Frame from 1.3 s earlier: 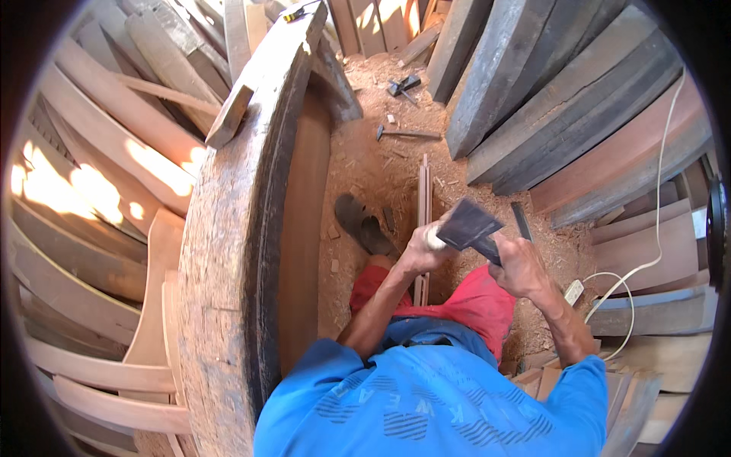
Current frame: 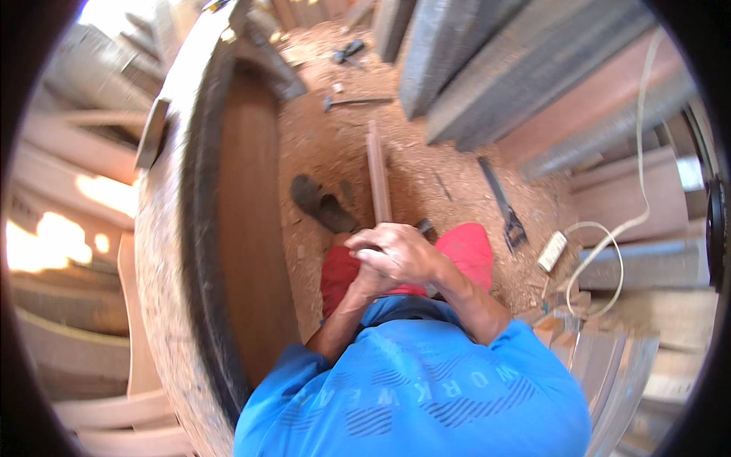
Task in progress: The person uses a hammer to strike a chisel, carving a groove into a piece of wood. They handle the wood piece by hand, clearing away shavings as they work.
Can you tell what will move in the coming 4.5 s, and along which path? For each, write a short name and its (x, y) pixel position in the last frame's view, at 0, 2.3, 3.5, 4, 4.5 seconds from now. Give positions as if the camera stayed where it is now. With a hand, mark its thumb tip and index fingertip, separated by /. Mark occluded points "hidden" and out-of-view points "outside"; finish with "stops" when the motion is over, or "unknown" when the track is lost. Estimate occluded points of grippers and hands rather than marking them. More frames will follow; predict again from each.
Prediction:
dark hatchet-style hammer: (426, 231) (438, 244) (423, 254) (427, 256) (420, 263)
narrow chisel with pale wooden handle: (368, 248) (487, 212) stops
wide chisel with black handle: hidden (219, 330) hidden hidden (88, 318)
long grooved wood piece: (378, 183) (387, 195) (378, 211) stops
left hand: (404, 267)/(401, 246) (415, 257)/(402, 247) (143, 315)/(148, 304) (194, 343)/(194, 340) (67, 275)/(66, 266)
right hand: (366, 265)/(357, 253) (454, 232)/(457, 227) (423, 233)/(429, 226) (426, 234)/(434, 229) (424, 221)/(424, 222)

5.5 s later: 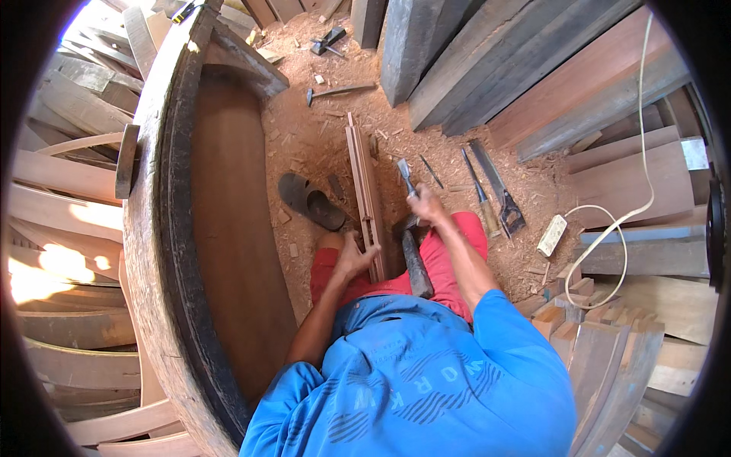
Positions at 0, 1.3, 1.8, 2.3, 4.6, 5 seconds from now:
dark hatchet-style hammer: (412, 254) (415, 250) (418, 222) (567, 207) (436, 128) (380, 129)
narrow chisel with pale wooden handle: (481, 194) (338, 136) (346, 151) (372, 163) (358, 111) (372, 145)
long grooved wood piece: (364, 197) (348, 242) stops
left hand: (376, 245)/(357, 232) (343, 166)/(335, 158) (356, 171)/(351, 166) (381, 181)/(370, 178) (352, 123)/(349, 121) (374, 154)/(362, 146)
right hand: (415, 195)/(422, 189) (405, 231)/(423, 219) (414, 233)/(416, 224) (494, 179)/(522, 131) unknown

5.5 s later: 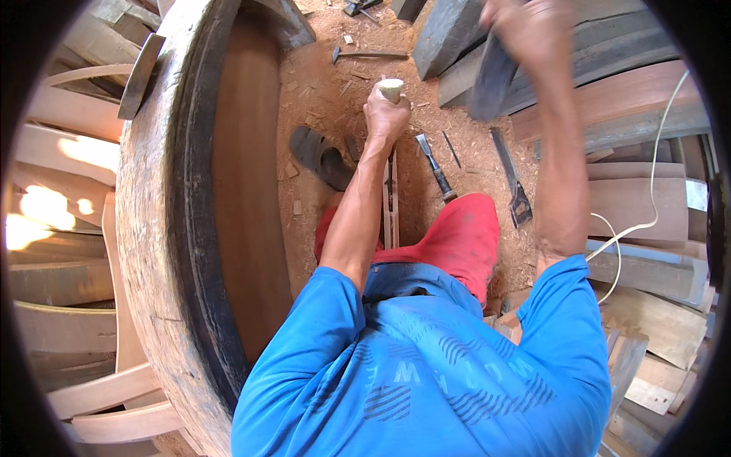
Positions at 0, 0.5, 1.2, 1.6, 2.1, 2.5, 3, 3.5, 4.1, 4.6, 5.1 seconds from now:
dark hatchet-style hammer: (496, 69) (481, 185) (443, 33) (488, 179) (485, 209) (483, 203) (481, 210) stops
narrow chisel with pale wooden handle: (391, 90) (389, 91) (384, 88) (402, 139) (408, 93) (416, 183) (395, 87) (402, 123) (383, 81) stops
left hand: (405, 96)/(396, 87) (401, 92)/(383, 82) (396, 96)/(383, 87) (426, 134)/(404, 110) (417, 96)/(389, 74) (433, 174)/(425, 161) (407, 90)/(390, 79) (422, 116)/(415, 107) (392, 90)/(380, 82) (393, 94)/(388, 88) (397, 93)/(396, 89)
right hand: outside (470, 215)/(476, 212) (439, 59)/(454, 61) (477, 210)/(483, 207) (474, 209)/(478, 215) (470, 203)/(473, 209) (466, 207)/(470, 215) (468, 207)/(469, 213) (463, 211)/(464, 217) (466, 205)/(467, 211) (467, 206)/(469, 213)

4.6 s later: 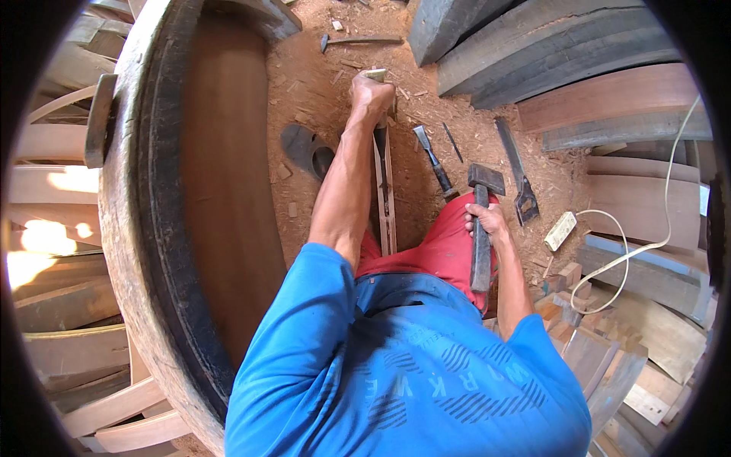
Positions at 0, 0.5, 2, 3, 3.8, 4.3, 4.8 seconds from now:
dark hatchet-style hammer: (482, 209) (483, 211) (484, 204) (484, 205) (483, 208) (482, 208) (514, 185)
narrow chisel with pale wooden handle: (375, 77) (380, 75) (343, 103) (317, 201) stops
wide chisel with black handle: (435, 162) (435, 162) (435, 162) (435, 162) (431, 149) (424, 152) (387, 115)
long grooved wood piece: (385, 183) (385, 183) (385, 183) (382, 160) (389, 217) stops
left hand: (385, 87)/(380, 80) (390, 85)/(389, 80) (374, 74)/(355, 76) (386, 179)/(373, 180) (443, 188)/(448, 182) (440, 184)/(449, 173) (411, 118)/(404, 114)
right hand: (468, 203)/(468, 209) (468, 204)/(470, 211) (470, 196)/(470, 203) (470, 197)/(470, 204) (468, 199)/(469, 207) (469, 201)/(469, 209) (487, 201)/(492, 196)

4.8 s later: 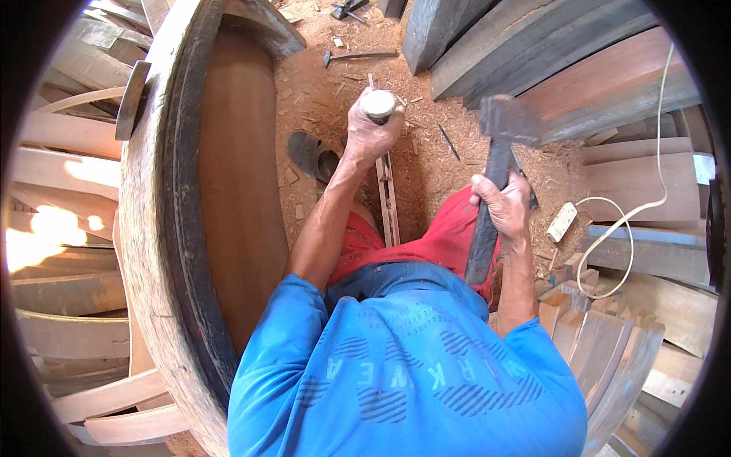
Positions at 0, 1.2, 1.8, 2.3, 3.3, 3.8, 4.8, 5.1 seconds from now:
dark hatchet-style hammer: (500, 160) (599, 180) (443, 135) (542, 147) (557, 104) (446, 145) (628, 91) (431, 146)
wide chisel with black handle: (378, 106) (398, 128) (394, 155) (400, 145) (398, 159) (413, 155) (388, 155) (386, 168)
left hand: (400, 110)/(395, 107) (419, 132)/(412, 129) (413, 153)/(409, 146) (423, 144)/(416, 142) (417, 157)/(411, 155) (426, 162)/(424, 152) (410, 156)/(408, 156) (408, 166)/(407, 155)
right hand: (477, 177)/(482, 175) (547, 175)/(563, 154) (435, 168)/(443, 154) (488, 181)/(500, 171) (503, 126)/(516, 119) (461, 188)/(466, 176) unknown

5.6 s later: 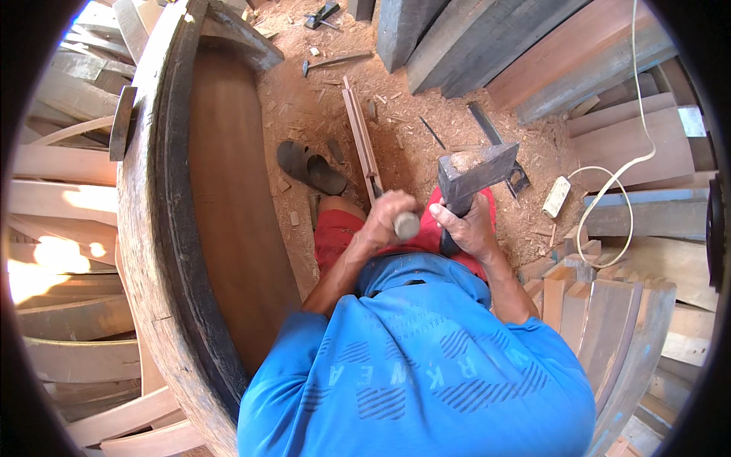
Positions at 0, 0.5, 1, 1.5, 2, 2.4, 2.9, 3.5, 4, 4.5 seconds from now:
dark hatchet-style hammer: (468, 185) (482, 192) (488, 187) (430, 135) (573, 110) (586, 117) (447, 123) (442, 100) (408, 122) (463, 84)
wide chisel with black handle: (404, 224) (384, 134) (385, 132) (398, 146) (381, 125) (384, 130) (411, 146) (378, 161) (384, 161) (370, 149)
left hand: (411, 228)/(417, 212) (407, 132)/(401, 134) (403, 132)/(399, 131) (411, 150)/(408, 140) (400, 127)/(395, 125) (397, 132)/(395, 130) (421, 151)/(418, 143) (395, 161)/(395, 157) (397, 162)/(397, 156) (388, 147)/(387, 143)
right hand: (434, 204)/(443, 211) (444, 208)/(451, 214) (452, 200)/(456, 206) (442, 170)/(451, 162) (504, 120)/(518, 120) (521, 114)/(532, 119) (444, 160)/(456, 160) (434, 143)/(442, 130) (427, 164)/(435, 146) (415, 114)/(420, 92)

